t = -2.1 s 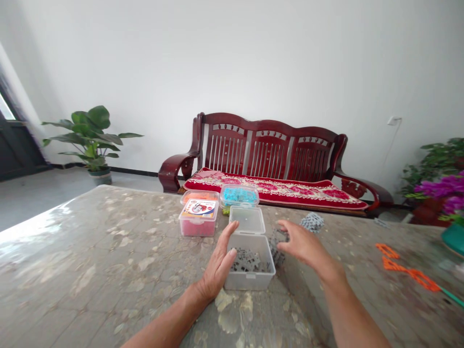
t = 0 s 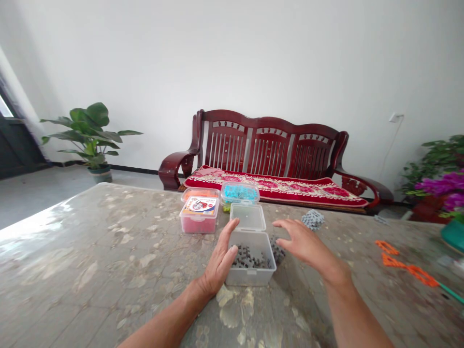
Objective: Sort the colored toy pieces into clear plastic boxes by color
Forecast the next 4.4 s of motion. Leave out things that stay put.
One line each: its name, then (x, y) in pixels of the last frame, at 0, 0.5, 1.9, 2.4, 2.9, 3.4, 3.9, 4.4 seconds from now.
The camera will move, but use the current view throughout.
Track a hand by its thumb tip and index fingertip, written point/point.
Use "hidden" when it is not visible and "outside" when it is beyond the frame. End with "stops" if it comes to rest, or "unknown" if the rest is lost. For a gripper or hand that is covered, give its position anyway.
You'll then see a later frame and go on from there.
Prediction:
flat gray toy piece: hidden hidden (286, 239) (272, 244) (253, 252) hidden hidden hidden
right hand: (281, 241)/(271, 227) (281, 253)/(274, 236) (289, 248)/(282, 231) unknown

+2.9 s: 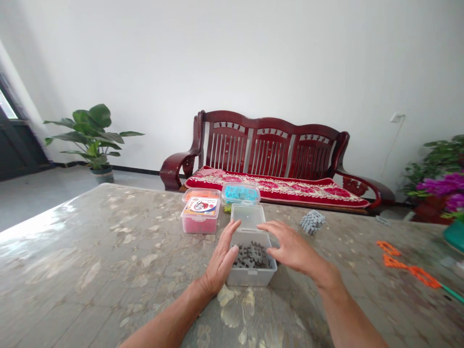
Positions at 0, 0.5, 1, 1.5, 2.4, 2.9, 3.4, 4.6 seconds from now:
clear plastic box with hinged lid: (251, 259) (251, 259) (251, 259) (251, 259) (251, 259) (251, 265) (262, 307) (299, 269)
flat gray toy piece: (279, 250) (279, 250) (279, 250) (279, 250) (279, 250) hidden hidden (254, 262)
left hand: (236, 246)/(238, 223) (237, 246)/(244, 228) (237, 246)/(243, 228) (236, 245)/(243, 228) (237, 246)/(244, 230) (236, 254)/(243, 233) (241, 299)/(246, 265) (250, 277)/(261, 261)
right hand: (273, 247)/(256, 227) (287, 235)/(281, 229) (288, 243)/(279, 237) (288, 243)/(279, 237) (291, 245)/(279, 237) (278, 234)/(272, 224) unknown

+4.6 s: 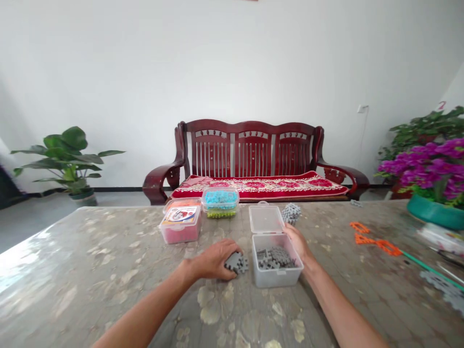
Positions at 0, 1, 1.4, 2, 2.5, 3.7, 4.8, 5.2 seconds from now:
clear plastic box with hinged lid: (276, 260) (258, 265) stops
flat gray toy piece: (235, 261) (211, 265) (209, 251) (250, 254) (247, 262) hidden hidden hidden
flat gray toy piece: hidden hidden (220, 266) (220, 266) (220, 266) (255, 249) (246, 261) (246, 261)
left hand: (232, 276)/(242, 259) (211, 284)/(218, 256) (219, 264)/(216, 241) (258, 267)/(254, 248) (237, 241)/(242, 245) (260, 263)/(257, 242) (213, 277)/(223, 258) (212, 273)/(217, 254)
right hand: (279, 229)/(275, 221) (259, 241)/(254, 229) (259, 240)/(253, 229) (265, 234)/(253, 229) (264, 234)/(252, 231) (269, 229)/(255, 224) (270, 236)/(262, 231) (270, 236)/(261, 232)

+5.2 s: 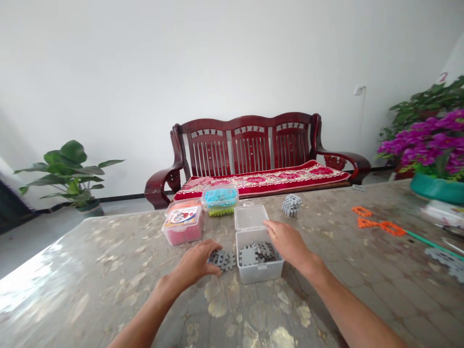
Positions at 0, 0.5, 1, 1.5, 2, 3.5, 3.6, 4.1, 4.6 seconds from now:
flat gray toy piece: (218, 257) (251, 241) (258, 246) (265, 252) (264, 254) hidden hidden hidden hidden
flat gray toy piece: hidden hidden hidden hidden hidden (217, 246) (222, 238) (249, 248) (249, 250)
left hand: (217, 269)/(221, 250) (257, 247)/(253, 234) (262, 250)/(261, 242) (258, 255)/(266, 253) (255, 255)/(264, 252) (219, 253)/(222, 237) (223, 246)/(225, 230) (252, 248)/(254, 236) (259, 261)/(256, 270)

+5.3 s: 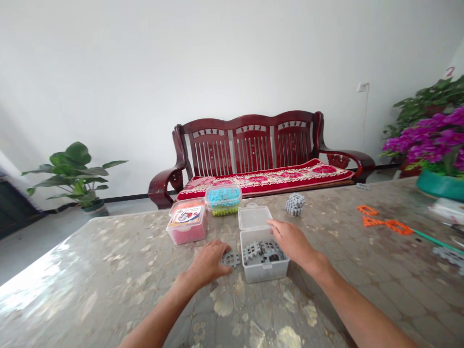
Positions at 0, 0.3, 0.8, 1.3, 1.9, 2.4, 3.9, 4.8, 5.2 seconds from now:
clear plastic box with hinged lid: (264, 256) (264, 256) (264, 256) (264, 256) (264, 256) (253, 260) (238, 257) (234, 259) (234, 259)
stack of gray toy pieces: (295, 204) (295, 204) (295, 204) (295, 204) (295, 204) (295, 204) (292, 204) (262, 235) (255, 242)
flat gray toy piece: (231, 259) (225, 247) (261, 245) (270, 249) (266, 249) hidden hidden hidden hidden
left hand: (226, 268)/(230, 256) (221, 255)/(222, 241) (259, 250)/(261, 232) (263, 248)/(265, 256) (247, 231)/(248, 218) (253, 283)/(236, 227) (235, 272)/(223, 236) (228, 279)/(224, 240) (226, 270)/(223, 238)
right hand: (274, 228)/(266, 223) (275, 227)/(265, 223) (274, 227)/(265, 223) (275, 226)/(266, 223) (274, 227)/(265, 223) (266, 228)/(258, 225) (289, 210)/(298, 202) (274, 246)/(274, 229) (273, 255)/(268, 230)

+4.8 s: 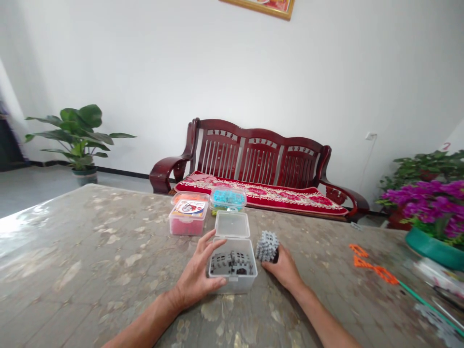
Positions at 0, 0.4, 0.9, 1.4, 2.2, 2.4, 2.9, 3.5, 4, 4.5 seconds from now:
stack of gray toy pieces: (267, 247) (263, 252) (254, 246) stops
flat gray toy piece: hidden hidden (264, 241) (268, 240) (222, 259) (222, 258) (226, 259) (226, 259) hidden hidden
flat gray toy piece: hidden hidden hidden hidden hidden hidden (265, 242) (262, 237) (226, 257) (224, 258)
left hand: (225, 282)/(226, 242) (225, 273)/(225, 240) (220, 267)/(220, 234) stops
right hand: (266, 262)/(270, 245) (265, 271)/(264, 245) (271, 250)/(271, 229) (268, 247)/(269, 228) (237, 262)/(230, 267) (235, 266)/(229, 272) (267, 248)/(263, 233) (263, 248)/(258, 227) (238, 262)/(232, 264) (233, 266)/(231, 274)

